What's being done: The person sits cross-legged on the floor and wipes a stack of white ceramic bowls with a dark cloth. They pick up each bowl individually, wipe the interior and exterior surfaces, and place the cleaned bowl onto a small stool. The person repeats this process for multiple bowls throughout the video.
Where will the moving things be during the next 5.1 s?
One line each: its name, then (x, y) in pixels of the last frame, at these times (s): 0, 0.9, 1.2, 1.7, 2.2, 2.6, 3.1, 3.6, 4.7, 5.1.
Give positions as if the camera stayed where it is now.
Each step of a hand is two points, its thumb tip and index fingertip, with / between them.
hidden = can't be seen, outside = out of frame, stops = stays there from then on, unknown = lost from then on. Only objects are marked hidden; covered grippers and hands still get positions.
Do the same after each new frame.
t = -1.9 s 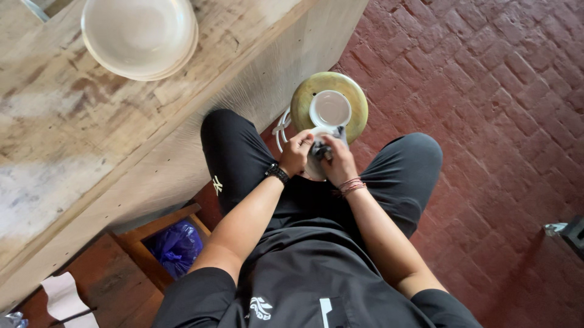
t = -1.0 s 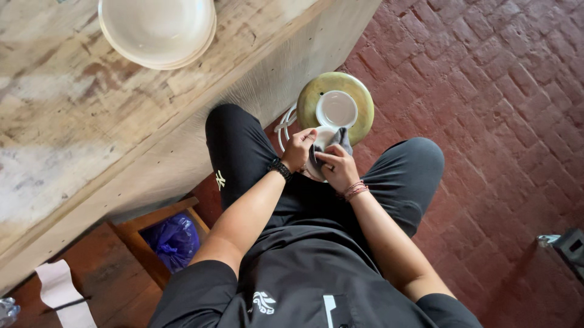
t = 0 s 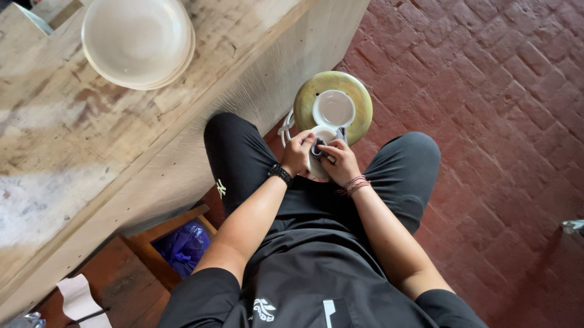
right hand: (323, 160)/(318, 147) (332, 157)/(323, 140) (330, 161)/(322, 152) (326, 169)/(319, 158) (322, 173)/(315, 160) (320, 177)/(311, 162) (320, 173)/(311, 157) (317, 170)/(308, 154) (329, 157)/(322, 143) (331, 155)/(323, 142)

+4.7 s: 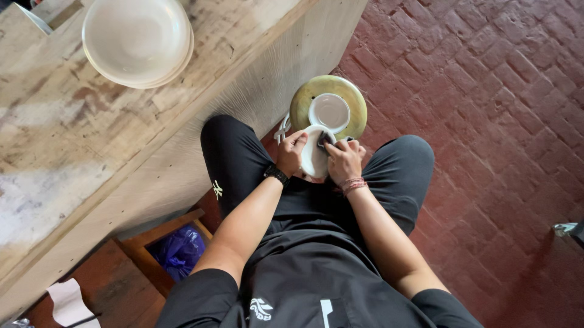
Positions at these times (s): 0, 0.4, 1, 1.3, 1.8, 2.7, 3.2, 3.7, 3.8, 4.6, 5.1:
white ceramic bowl: (317, 151) (317, 153) (318, 153) (318, 153) (318, 152) (319, 150) (317, 150) (325, 160) (324, 162) (329, 143) (322, 139)
dark gray cloth: (327, 141) (327, 140) (328, 140) (327, 146) (325, 144) (333, 144) (331, 143) (341, 136) (351, 183) (335, 178) (334, 172)
left hand: (305, 135)/(310, 134) (306, 135)/(312, 133) (309, 136)/(315, 134) (308, 136)/(313, 134) (307, 135)/(312, 133) (310, 135)/(315, 134) (309, 135)/(315, 134) (308, 137)/(320, 139) (308, 138)/(317, 140) (312, 138)/(318, 142) (306, 135)/(310, 142)
right hand: (328, 159)/(321, 145) (330, 158)/(322, 144) (327, 160)/(322, 145) (322, 167)/(314, 153) (324, 160)/(316, 148) (317, 166)/(310, 154) (321, 165)/(312, 152) (352, 142)/(342, 141) (347, 147)/(335, 147) (350, 140)/(343, 146) (338, 145)/(333, 147)

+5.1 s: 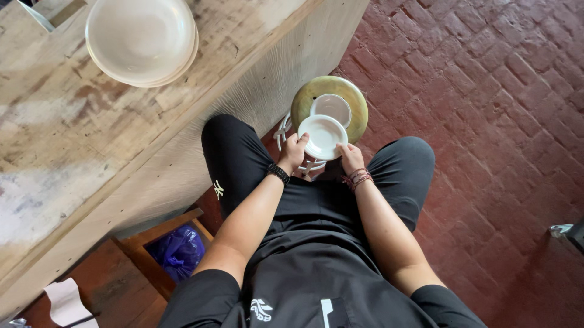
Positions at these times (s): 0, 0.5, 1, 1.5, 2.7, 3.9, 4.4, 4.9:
white ceramic bowl: (322, 138) (328, 129) (333, 125) (334, 122) (334, 119) (335, 118) stops
dark gray cloth: (334, 170) (331, 166) (328, 164) (327, 162) stops
left hand: (306, 134)/(310, 141) (312, 139)/(313, 130) (317, 141)/(307, 126) (322, 143)/(315, 126) (326, 148)/(326, 138) (327, 145)/(324, 135) (327, 147)/(322, 132) (329, 149)/(326, 137)
right hand: (339, 143)/(334, 145) (342, 138)/(337, 144) (345, 135)/(339, 138) (346, 132)/(338, 137) (344, 129)/(337, 135) (343, 130)/(336, 136) (343, 130)/(337, 136) (337, 135)/(335, 137)

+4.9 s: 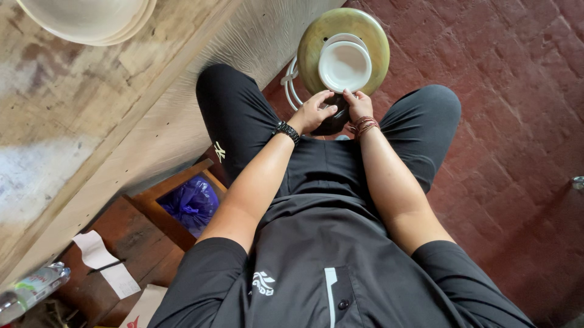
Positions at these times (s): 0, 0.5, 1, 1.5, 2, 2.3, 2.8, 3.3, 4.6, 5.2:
white ceramic bowl: (84, 5) (84, 5) (84, 5) (84, 5) outside outside outside (318, 90) (315, 94) (317, 117)
dark gray cloth: (333, 117) (333, 118) (331, 119) (328, 115) (327, 114) (327, 115) (328, 114) (337, 121) (342, 121) (336, 96)
left hand: (335, 108)/(333, 93) (335, 109)/(333, 96) (325, 92)/(323, 88) (131, 1)/outside outside outside (90, 2)/outside (315, 112)/(325, 97) (294, 80)/(298, 77) (320, 93)/(322, 94)
right hand: (346, 90)/(343, 93) (346, 87)/(346, 97) (338, 86)/(339, 96) (324, 98)/(331, 101) (323, 99)/(329, 102) (323, 100)/(329, 102) (326, 98)/(329, 101) (374, 85)/(349, 93) (358, 86)/(357, 100) (322, 106)/(326, 98)

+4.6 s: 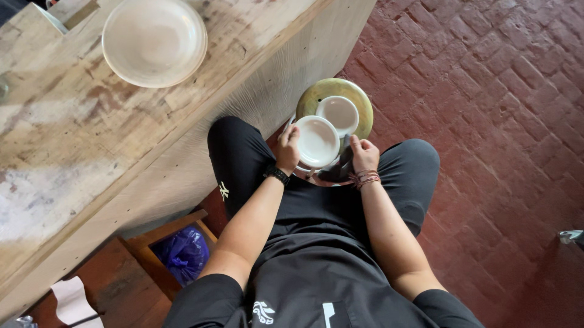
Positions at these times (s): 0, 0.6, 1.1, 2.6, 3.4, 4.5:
white ceramic bowl: (316, 141) (319, 160) (319, 155) (321, 161) (322, 148) (328, 166)
dark gray cloth: (339, 166) (334, 143) (326, 147) (325, 159) (348, 159) (325, 137)
left hand: (297, 129)/(300, 127) (320, 140)/(322, 141) (315, 137)/(316, 135) (317, 141)/(320, 142) (309, 131)/(313, 132) (321, 141)/(325, 135)
right hand: (353, 136)/(352, 148) (322, 152)/(325, 145) (318, 156)/(326, 146) (314, 160)/(317, 151) (358, 139)/(357, 133) (340, 144)/(329, 140)

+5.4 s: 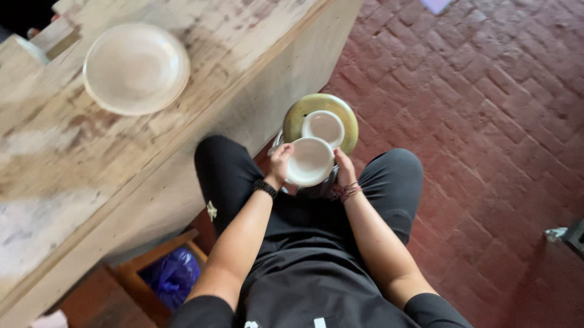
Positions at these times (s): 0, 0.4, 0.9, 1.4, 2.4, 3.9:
white ceramic bowl: (308, 162) (311, 175) (309, 177) (308, 175) (298, 158) (306, 160)
dark gray cloth: (324, 187) (321, 192) (318, 197) (315, 203) (317, 186) (321, 189)
left hand: (291, 146)/(296, 147) (299, 153)/(307, 153) (300, 157)/(304, 161) (301, 156)/(305, 160) (280, 146)/(280, 146) (296, 144)/(298, 142)
right hand: (338, 147)/(327, 148) (327, 156)/(317, 153) (315, 164)/(305, 164) (314, 160)/(302, 159) (327, 153)/(313, 159) (319, 155)/(316, 158)

